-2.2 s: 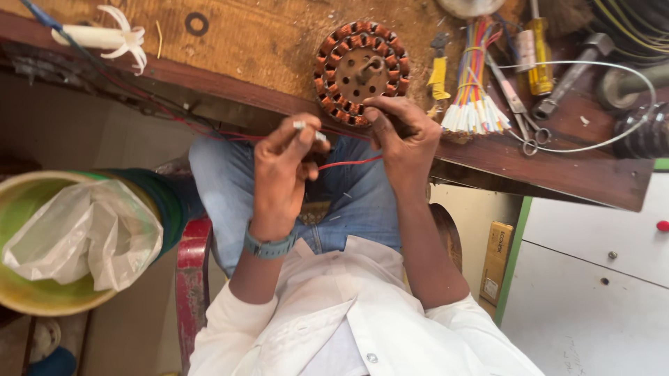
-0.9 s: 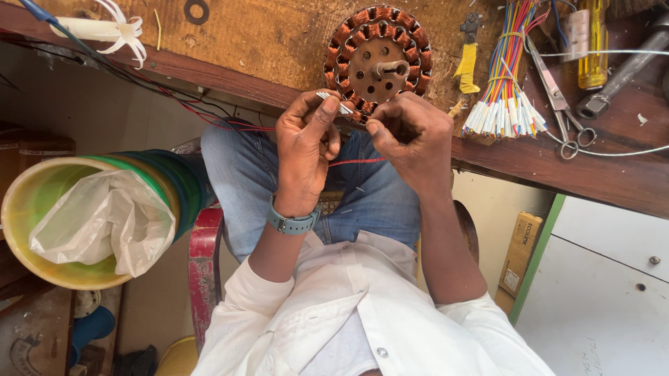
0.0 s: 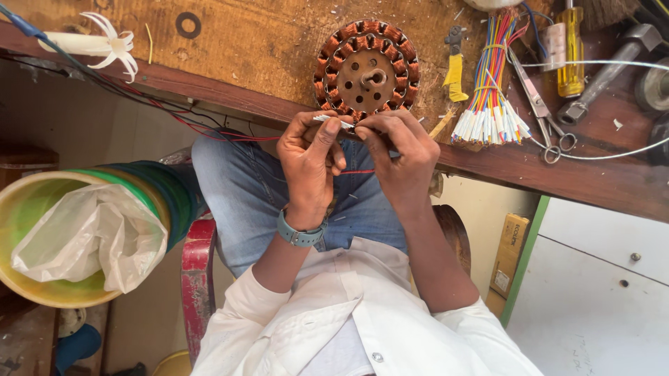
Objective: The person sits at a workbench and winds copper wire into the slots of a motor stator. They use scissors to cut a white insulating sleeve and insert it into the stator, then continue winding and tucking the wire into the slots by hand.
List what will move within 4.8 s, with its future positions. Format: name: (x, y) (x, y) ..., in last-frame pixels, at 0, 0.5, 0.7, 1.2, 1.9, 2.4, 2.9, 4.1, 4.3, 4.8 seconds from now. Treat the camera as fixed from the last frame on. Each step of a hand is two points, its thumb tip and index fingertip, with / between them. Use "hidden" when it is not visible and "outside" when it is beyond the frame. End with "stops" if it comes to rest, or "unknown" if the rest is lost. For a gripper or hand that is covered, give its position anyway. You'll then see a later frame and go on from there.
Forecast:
small white insulating sleeves: (333, 122) (342, 126) (347, 132) (356, 151) (351, 161) (321, 149) (322, 160) (280, 202) (282, 210) (268, 202)
copper-wound motor stator: (367, 74) (367, 74) (367, 74) (367, 74) (367, 74) (367, 74) (367, 74) (367, 74) (351, 96) (350, 101)
left hand: (332, 121)/(330, 120) (342, 125)/(341, 120) (350, 132)/(350, 128) (357, 153)/(355, 145) (356, 166)/(354, 153) (327, 155)/(330, 151) (326, 167)/(331, 161) (284, 205)/(290, 197) (286, 211)/(292, 205) (271, 203)/(276, 194)
right hand: (360, 127)/(367, 121) (362, 131)/(368, 121) (367, 132)/(374, 126) (372, 161)/(381, 148) (373, 141)/(379, 143) (355, 151)/(361, 152) (361, 152)/(366, 149) (384, 166)/(382, 157) (352, 161)/(363, 146) (315, 177)/(315, 162)

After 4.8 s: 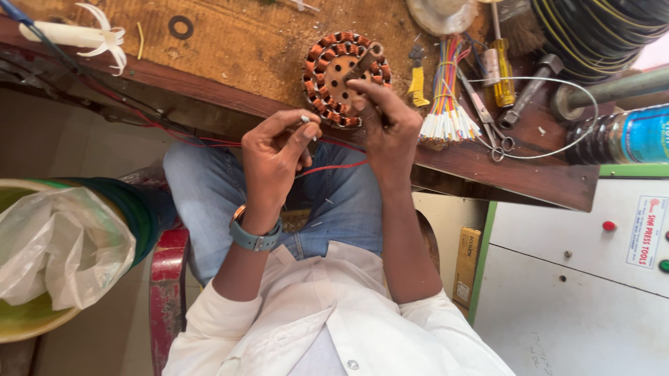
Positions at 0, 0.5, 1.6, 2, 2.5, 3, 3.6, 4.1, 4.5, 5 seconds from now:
small white insulating sleeves: (308, 124) (327, 92) (301, 49) (329, 52) (347, 80) (341, 84) (341, 91) (340, 91) (349, 102) (342, 105)
left hand: (313, 123)/(315, 118) (334, 97)/(334, 92) (309, 51)/(311, 49) (329, 52)/(330, 44) (343, 77)/(344, 76) (337, 79)/(338, 79) (338, 87)/(339, 86) (338, 88)/(338, 85) (350, 100)/(347, 97) (344, 106)/(340, 102)
right hand: (353, 99)/(353, 85) (342, 104)/(342, 92) (371, 94)/(373, 92) (377, 81)/(377, 78) (379, 99)/(383, 99) (368, 107)/(376, 105) (368, 111)/(374, 110) (368, 112)/(374, 110) (366, 110)/(372, 107) (362, 113)/(366, 105)

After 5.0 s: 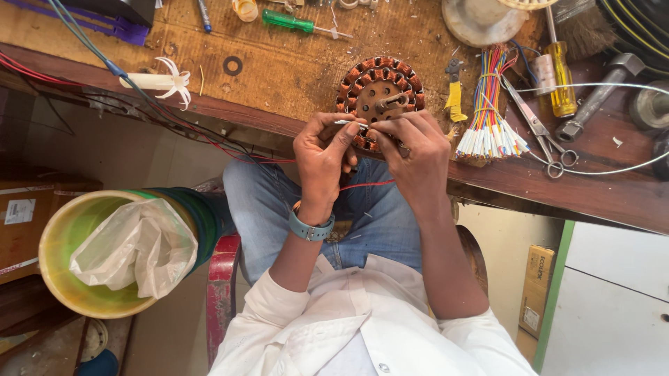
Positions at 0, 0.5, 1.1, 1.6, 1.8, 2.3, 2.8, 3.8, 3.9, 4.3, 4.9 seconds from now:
small white insulating sleeves: (352, 123) (352, 128) (356, 125) (371, 143) (383, 157) (371, 144) (344, 153) (399, 157) (395, 151) (419, 140) (375, 137)
left hand: (354, 124)/(351, 119) (355, 129)/(354, 124) (356, 125)/(359, 117) (378, 148)/(377, 143) (387, 162)/(383, 152) (373, 149)/(372, 140) (348, 159)/(351, 155) (405, 162)/(410, 155) (404, 156)/(405, 150) (421, 144)/(420, 137) (380, 142)/(382, 137)
right hand: (373, 132)/(377, 123) (373, 137)/(380, 129) (389, 141)/(397, 136) (418, 142)/(415, 137) (387, 164)/(393, 150) (388, 144)/(394, 141) (440, 136)/(431, 130) (425, 148)/(427, 144) (427, 145)/(430, 143) (424, 147)/(427, 142) (419, 154)/(423, 151)

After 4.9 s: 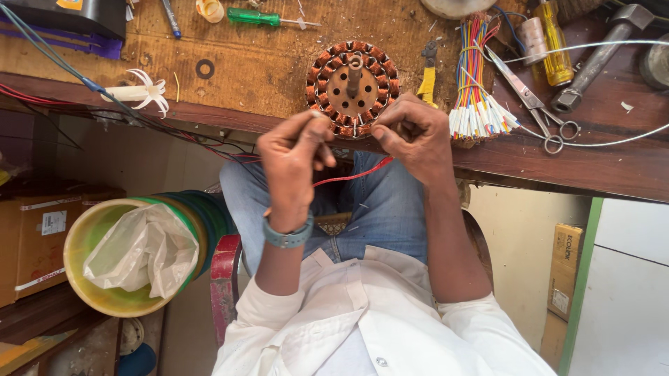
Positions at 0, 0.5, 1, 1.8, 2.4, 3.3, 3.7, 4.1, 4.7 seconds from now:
small white insulating sleeves: (317, 115) (351, 134) (354, 102) (355, 108) (353, 111) (351, 113) (342, 117) (334, 119) (338, 126)
left hand: (321, 120)/(327, 115) (353, 135)/(355, 125) (352, 93)/(354, 92) (349, 98)/(351, 101) (348, 103)/(349, 105) (346, 105)/(348, 107) (334, 110)/(337, 111) (326, 114)/(331, 111) (332, 122)/(334, 118)
right hand: (374, 130)/(378, 127) (376, 141)/(387, 138) (384, 126)/(395, 131) (379, 132)/(386, 130) (373, 131)/(380, 130) (369, 132)/(380, 132) (349, 136)/(365, 118) (339, 127)/(345, 119) (343, 134)/(350, 124)

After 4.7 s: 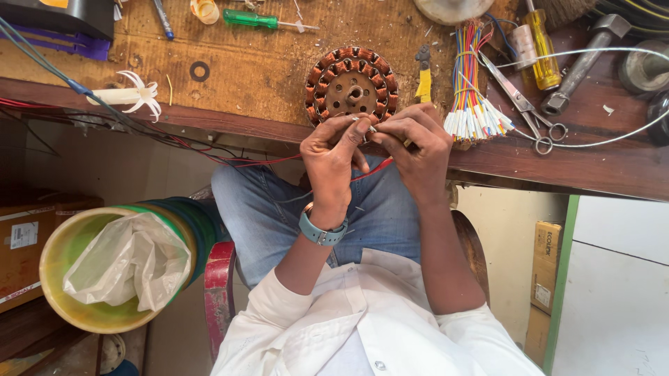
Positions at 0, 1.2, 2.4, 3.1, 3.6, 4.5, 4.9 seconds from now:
small white insulating sleeves: (368, 126) (361, 142) hidden (296, 195) (315, 215) (328, 191) (325, 200)
left hand: (363, 122)/(363, 118) (348, 140)/(353, 132) (337, 136)/(332, 126) (292, 185)/(294, 179) (315, 205)/(317, 200) (330, 190)/(327, 177) (321, 188)/(323, 182)
right hand: (372, 135)/(381, 125) (369, 151)/(379, 143) (353, 127)/(361, 121) (371, 160)/(365, 139) (381, 125)/(366, 124) (332, 193)/(334, 185) (336, 191)/(335, 182)

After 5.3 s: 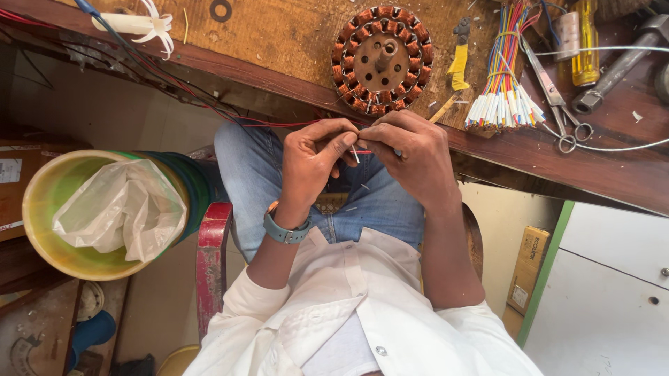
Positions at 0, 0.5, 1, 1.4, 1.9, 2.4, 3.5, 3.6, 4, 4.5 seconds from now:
small white insulating sleeves: (354, 153) (317, 109) (355, 70) (346, 71) (345, 73) (352, 73) (351, 83) stops
left hand: (355, 133)/(358, 127) (305, 90)/(298, 78) (341, 54)/(304, 18) (335, 54)/(315, 23) (334, 56)/(320, 27) (337, 56)/(318, 23) (334, 72)/(288, 39) (335, 74)/(289, 43) (343, 79)/(286, 47) (341, 84)/(291, 54)
right hand: (363, 143)/(363, 132) (370, 124)/(377, 117) (384, 94)/(388, 89) (366, 89)/(372, 82) (364, 91)/(371, 84) (360, 87)/(370, 72) (373, 92)/(379, 86) (375, 91)/(381, 87) (376, 88)/(386, 85) (363, 90)/(368, 80)

